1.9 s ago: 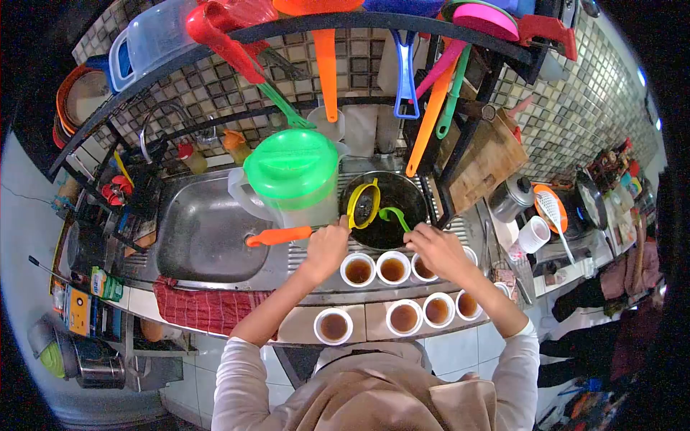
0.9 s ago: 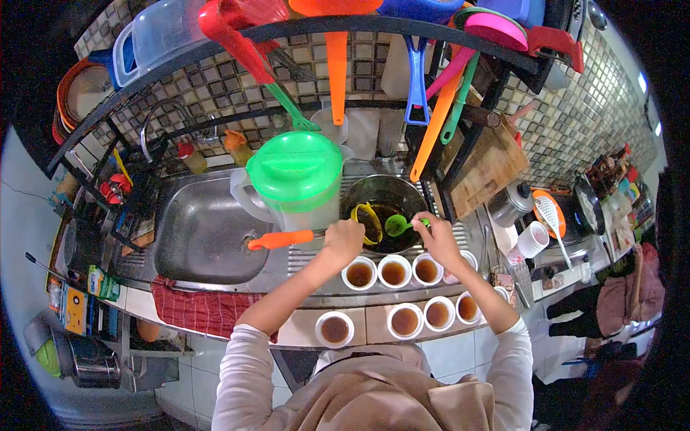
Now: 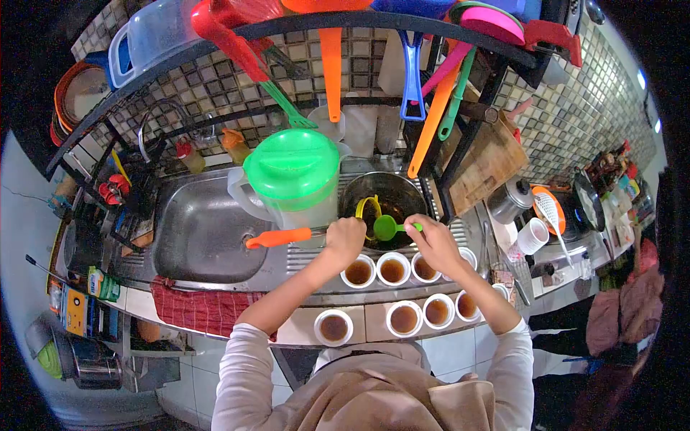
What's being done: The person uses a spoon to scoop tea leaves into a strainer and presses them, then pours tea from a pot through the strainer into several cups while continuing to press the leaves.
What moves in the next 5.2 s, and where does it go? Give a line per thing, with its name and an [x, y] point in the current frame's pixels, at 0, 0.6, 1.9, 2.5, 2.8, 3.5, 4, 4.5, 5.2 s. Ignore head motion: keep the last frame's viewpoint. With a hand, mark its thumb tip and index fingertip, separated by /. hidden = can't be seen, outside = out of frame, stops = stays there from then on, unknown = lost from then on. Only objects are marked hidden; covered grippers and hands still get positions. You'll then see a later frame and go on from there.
yellow strainer: [368, 218] [370, 218] [371, 219] [376, 215] [381, 211] [381, 209] [380, 195] stops
green plastic spoon: [395, 227] [406, 225] [384, 223] [391, 211] [398, 225] [395, 206] [403, 187] [398, 192] [391, 206]
left hand: [355, 232]/[353, 233] [357, 231]/[353, 234] [362, 232]/[354, 235] [357, 232]/[357, 226] [353, 232]/[363, 216] [363, 228]/[363, 217] [359, 221]/[362, 209] [355, 222]/[359, 211] [355, 225]/[354, 211]
right hand: [410, 227]/[411, 225] [412, 223]/[415, 221] [399, 229]/[396, 224] [408, 227]/[403, 221] [413, 240]/[407, 232] [416, 232]/[409, 224] [428, 230]/[422, 218] [424, 233]/[417, 219] [426, 244]/[418, 229]

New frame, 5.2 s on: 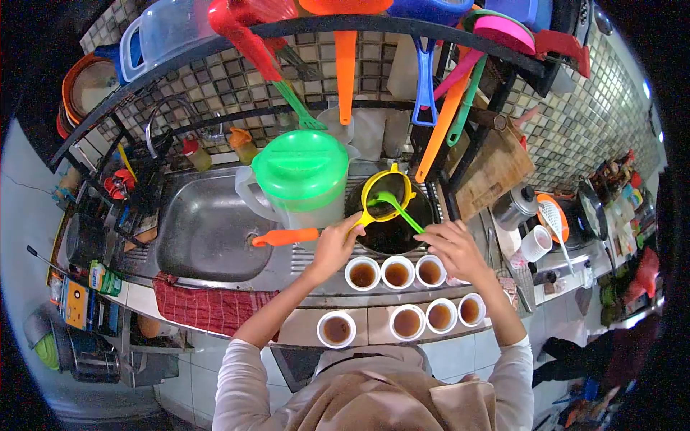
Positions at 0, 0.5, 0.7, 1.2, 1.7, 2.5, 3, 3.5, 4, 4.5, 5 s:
yellow strainer: [384, 198] [387, 199] [388, 200] [388, 202] [385, 204] [389, 207] [389, 203] [390, 206] [388, 206] [387, 207] [384, 214]
green plastic spoon: [399, 210] [408, 205] [411, 201] [405, 213] [405, 209] [402, 219] [416, 208] [403, 222] [402, 220] [403, 228] [406, 223]
left hand: [362, 228]/[361, 213] [363, 228]/[362, 213] [364, 229]/[364, 213] [364, 231]/[363, 216] [361, 232]/[360, 220] [363, 234]/[365, 221] [364, 231]/[364, 219] [364, 234]/[365, 223] [362, 234]/[365, 221] [362, 235]/[364, 222] [362, 236]/[364, 230]
right hand: [432, 248]/[424, 234] [436, 244]/[429, 232] [440, 240]/[435, 228] [428, 239]/[425, 231] [426, 241]/[420, 227] [437, 252]/[426, 237] [443, 249]/[435, 234] [425, 255]/[419, 241] [428, 255]/[421, 241] [436, 262]/[426, 247] [426, 242]/[423, 235]

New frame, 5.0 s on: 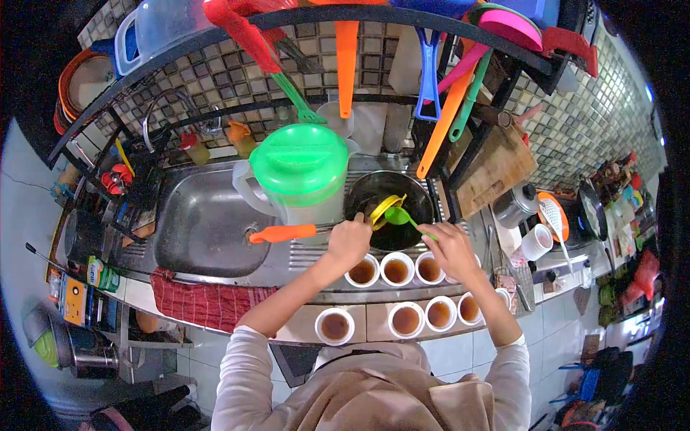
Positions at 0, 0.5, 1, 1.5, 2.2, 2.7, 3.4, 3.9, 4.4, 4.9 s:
yellow strainer: [384, 210] [383, 211] [379, 210] [378, 209] [386, 207] [374, 206] [364, 208] stops
green plastic spoon: [406, 220] [410, 226] [414, 229] [402, 224] [411, 232] [407, 222] [409, 226] [397, 237] [410, 227] [398, 235]
white cup of tea: [334, 325] [334, 325] [334, 325] [334, 325] [334, 325] [334, 325] [334, 325] [353, 322] [368, 320] [368, 320]
left hand: [361, 232]/[364, 226] [363, 230]/[363, 229] [364, 228]/[362, 230] [365, 228]/[363, 231] [363, 226]/[365, 221] [360, 229]/[358, 212] [335, 349]/[318, 298] [355, 335]/[345, 295] [369, 333]/[365, 294] [368, 334]/[367, 294]
right hand: [427, 240]/[423, 232] [428, 229]/[426, 227] [433, 216]/[428, 219] [418, 225]/[417, 222] [421, 234]/[421, 232] [429, 244]/[425, 240] [425, 236]/[423, 232] [416, 243]/[412, 239] [426, 231]/[423, 229] [423, 223]/[415, 227]

